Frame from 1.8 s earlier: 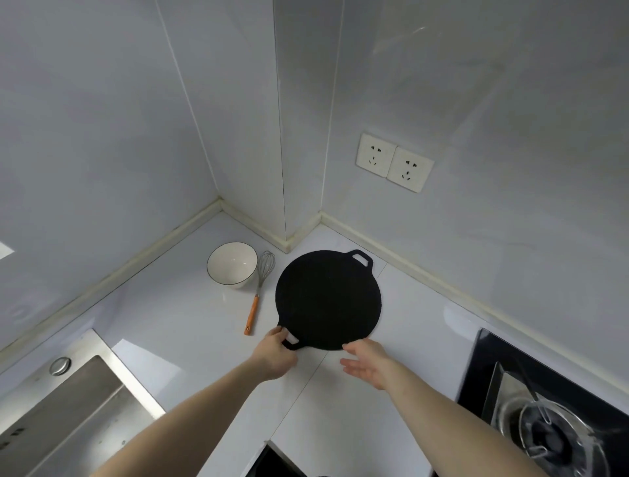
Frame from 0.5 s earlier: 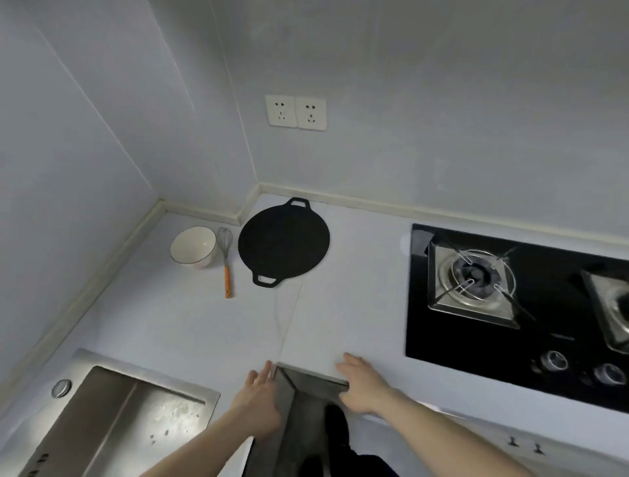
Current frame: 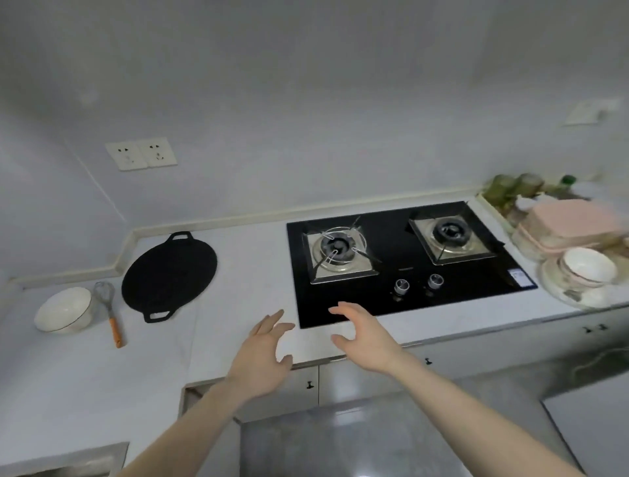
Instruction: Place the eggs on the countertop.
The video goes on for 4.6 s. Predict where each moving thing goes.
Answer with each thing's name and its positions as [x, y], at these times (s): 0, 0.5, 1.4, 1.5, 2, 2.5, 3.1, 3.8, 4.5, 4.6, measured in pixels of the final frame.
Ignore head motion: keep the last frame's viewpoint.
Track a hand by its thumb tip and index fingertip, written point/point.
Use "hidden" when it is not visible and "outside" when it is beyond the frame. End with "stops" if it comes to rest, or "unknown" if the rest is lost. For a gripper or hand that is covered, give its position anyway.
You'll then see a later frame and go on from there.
left hand: [288, 353]/[293, 321] [573, 301]/[582, 264] outside outside outside outside outside outside outside outside
right hand: [335, 336]/[330, 309] outside outside outside outside outside outside outside outside outside

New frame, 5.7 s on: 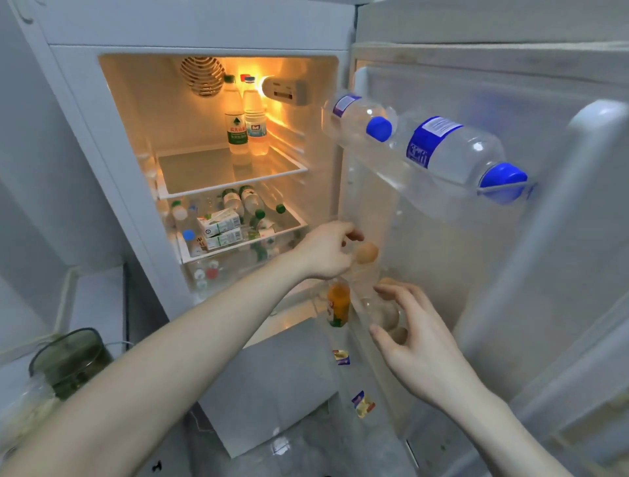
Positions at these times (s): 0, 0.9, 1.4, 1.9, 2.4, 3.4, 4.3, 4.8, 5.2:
white refrigerator door: [472, 256] [472, 256] [472, 256] [472, 256] [472, 256] [260, 217] [146, 182] [140, 172] [156, 239]
light brown egg: [366, 253] [380, 248] [369, 237] [323, 296] [262, 328] outside outside outside outside
light brown egg: hidden hidden [422, 276] [444, 322] [386, 344] [93, 397] [28, 319] [50, 284] [11, 394]
left hand: [352, 252]/[360, 237] [384, 256]/[383, 243] [380, 241]/[374, 228] [326, 301]/[331, 284] [267, 333]/[271, 311] outside outside outside outside
right hand: [375, 328]/[374, 288] [408, 282]/[405, 275] [416, 284]/[411, 263] [436, 327]/[431, 310] [376, 351]/[368, 333] [80, 408]/[66, 388] [15, 325]/outside [40, 292]/[24, 290] [10, 407]/outside

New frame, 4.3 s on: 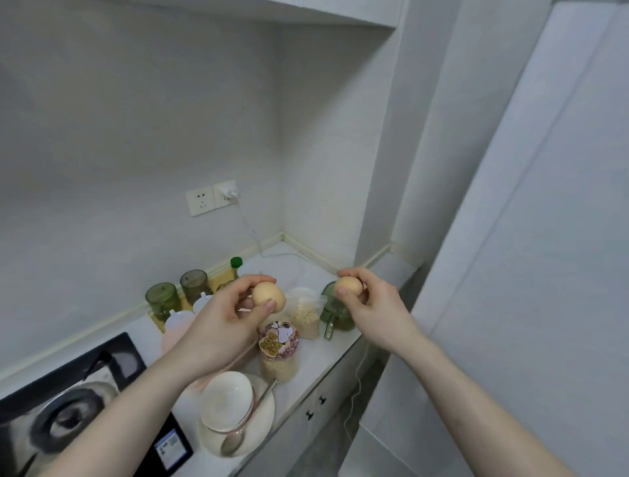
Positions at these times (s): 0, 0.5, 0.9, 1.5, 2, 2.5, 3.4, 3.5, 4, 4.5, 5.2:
white refrigerator door: [531, 266] [531, 246] [479, 320] stops
light brown egg: [268, 297] [253, 339] [170, 427] hidden hidden hidden hidden hidden hidden hidden hidden
light brown egg: [349, 288] [372, 271] [300, 327] outside hidden hidden hidden hidden hidden hidden hidden
left hand: [271, 302]/[275, 283] [265, 345]/[265, 323] [185, 438]/[181, 410] unknown
right hand: [342, 287]/[338, 275] [368, 273]/[363, 264] [298, 340]/[289, 325] unknown

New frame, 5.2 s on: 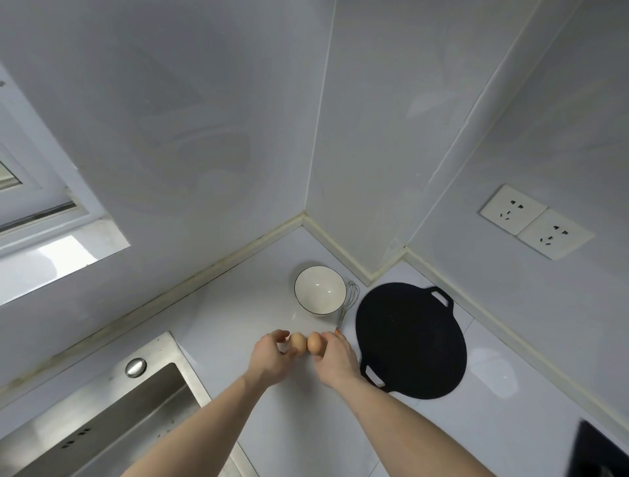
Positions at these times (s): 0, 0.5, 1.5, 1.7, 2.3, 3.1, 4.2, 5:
left hand: [294, 347]/[285, 334] [281, 387]/[285, 361] outside outside unknown
right hand: [319, 353]/[316, 343] [337, 394]/[337, 363] outside outside unknown

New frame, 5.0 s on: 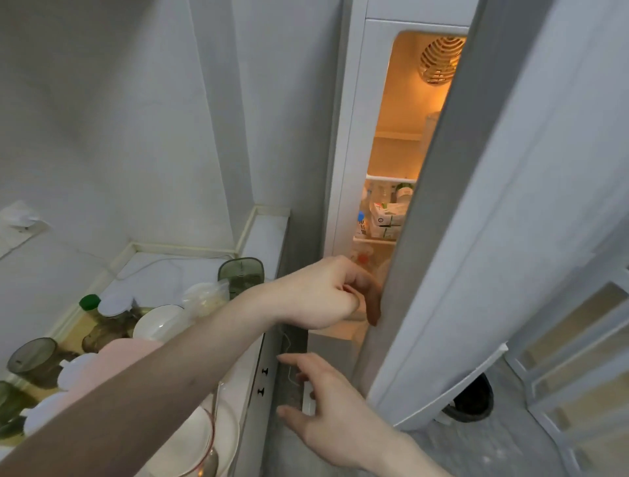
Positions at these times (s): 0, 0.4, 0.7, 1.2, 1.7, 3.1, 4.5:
white refrigerator door: [501, 216] [574, 294] outside outside outside outside outside
pale cream egg: hidden [453, 318] [453, 318] [453, 318] [618, 420] [504, 304] [350, 284]
left hand: [344, 298]/[380, 317] [378, 298]/[396, 324] [395, 285]/[428, 300] [510, 326]/[545, 342] [617, 427]/outside [489, 295]/[510, 295] [343, 274]/[362, 273]
right hand: [278, 404]/[278, 351] [301, 399]/[311, 352] [373, 389]/[376, 358] [515, 436]/[540, 382] outside/[599, 440] [562, 423]/[535, 417] [363, 350]/[345, 341]

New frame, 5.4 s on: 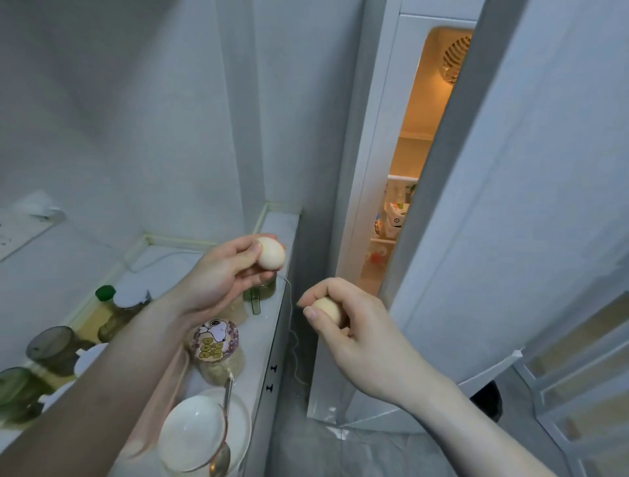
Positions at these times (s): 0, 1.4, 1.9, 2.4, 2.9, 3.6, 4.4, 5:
white refrigerator door: [511, 216] [475, 157] [491, 167] [459, 260] hidden hidden hidden hidden
pale cream egg: [269, 253] [294, 253] [319, 288] outside hidden hidden hidden hidden
light brown egg: [327, 313] [371, 236] [380, 227] [331, 408] hidden hidden hidden hidden
left hand: [260, 246]/[278, 242] [288, 248]/[292, 241] [314, 284]/[315, 274] outside unknown
right hand: [308, 308]/[302, 309] [356, 236]/[354, 239] [364, 226]/[363, 229] [302, 428]/[302, 430] unknown

